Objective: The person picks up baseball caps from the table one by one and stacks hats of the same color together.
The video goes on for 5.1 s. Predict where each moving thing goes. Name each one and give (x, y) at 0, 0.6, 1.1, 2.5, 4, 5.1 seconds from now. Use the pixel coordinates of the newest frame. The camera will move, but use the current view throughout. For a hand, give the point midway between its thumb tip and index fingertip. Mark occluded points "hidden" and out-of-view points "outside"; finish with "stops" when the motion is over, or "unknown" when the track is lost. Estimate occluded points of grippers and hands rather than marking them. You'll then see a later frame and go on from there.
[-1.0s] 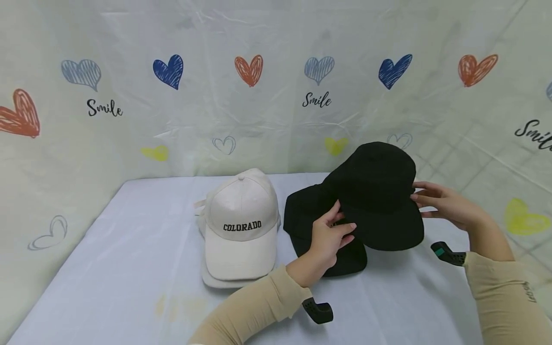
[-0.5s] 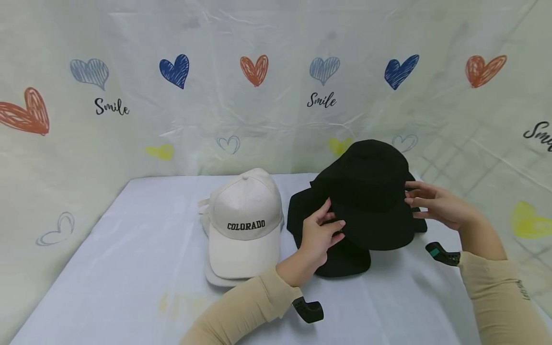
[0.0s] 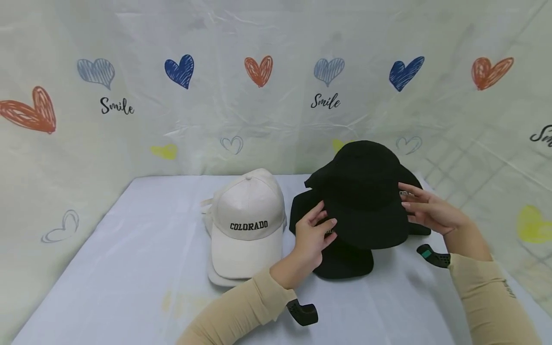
plain black cap: (361, 193) (339, 188) (329, 189) (329, 207) (329, 220) (330, 221)
left hand: (337, 210) (317, 205) (308, 206) (308, 224) (311, 238) (313, 252)
right hand: (410, 195) (388, 190) (375, 191) (372, 210) (372, 225) (373, 229)

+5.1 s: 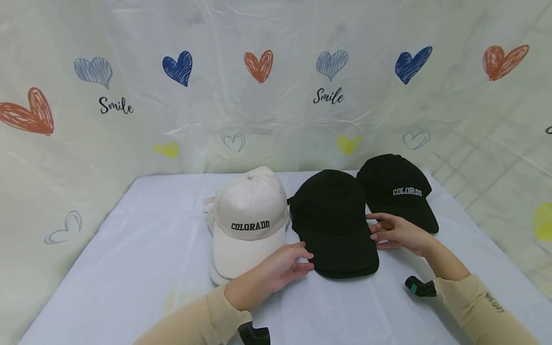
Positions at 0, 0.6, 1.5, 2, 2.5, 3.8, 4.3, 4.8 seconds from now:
left hand: (316, 252) (319, 242) (375, 221) (395, 213) (407, 213) (394, 208) stops
right hand: (378, 228) (385, 222) (420, 193) (437, 190) (440, 197) (440, 205) (441, 207) (444, 207)

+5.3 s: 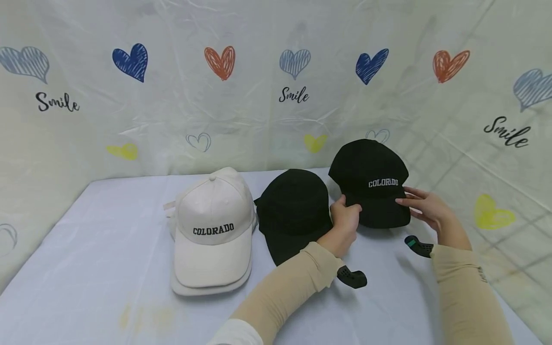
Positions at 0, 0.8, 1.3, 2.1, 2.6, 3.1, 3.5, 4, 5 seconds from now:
black COLORADO cap: (372, 183) (372, 173) (369, 170) (346, 165) (330, 168) (314, 171) (310, 173) (304, 177) (298, 187)
left hand: (361, 200) (360, 194) (353, 190) (332, 186) (315, 190) (300, 193) (295, 195) (288, 199) (282, 209)
right hand: (409, 193) (412, 183) (409, 181) (389, 174) (373, 175) (358, 177) (352, 180) (349, 185) (343, 196)

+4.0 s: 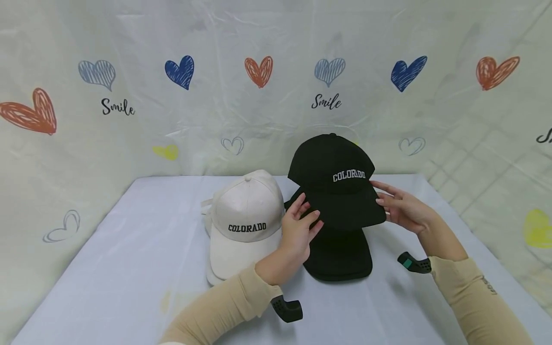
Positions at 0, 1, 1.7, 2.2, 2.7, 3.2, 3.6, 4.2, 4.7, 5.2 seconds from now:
black COLORADO cap: (336, 181) (329, 191) (327, 190) (325, 187) (327, 194) (329, 201) (330, 209) (331, 214) stops
left hand: (319, 203) (312, 212) (308, 211) (305, 209) (308, 216) (309, 223) (311, 230) (312, 234) (311, 235) (311, 239)
right hand: (382, 191) (375, 203) (373, 201) (374, 197) (375, 206) (375, 212) (375, 217) (373, 228) stops

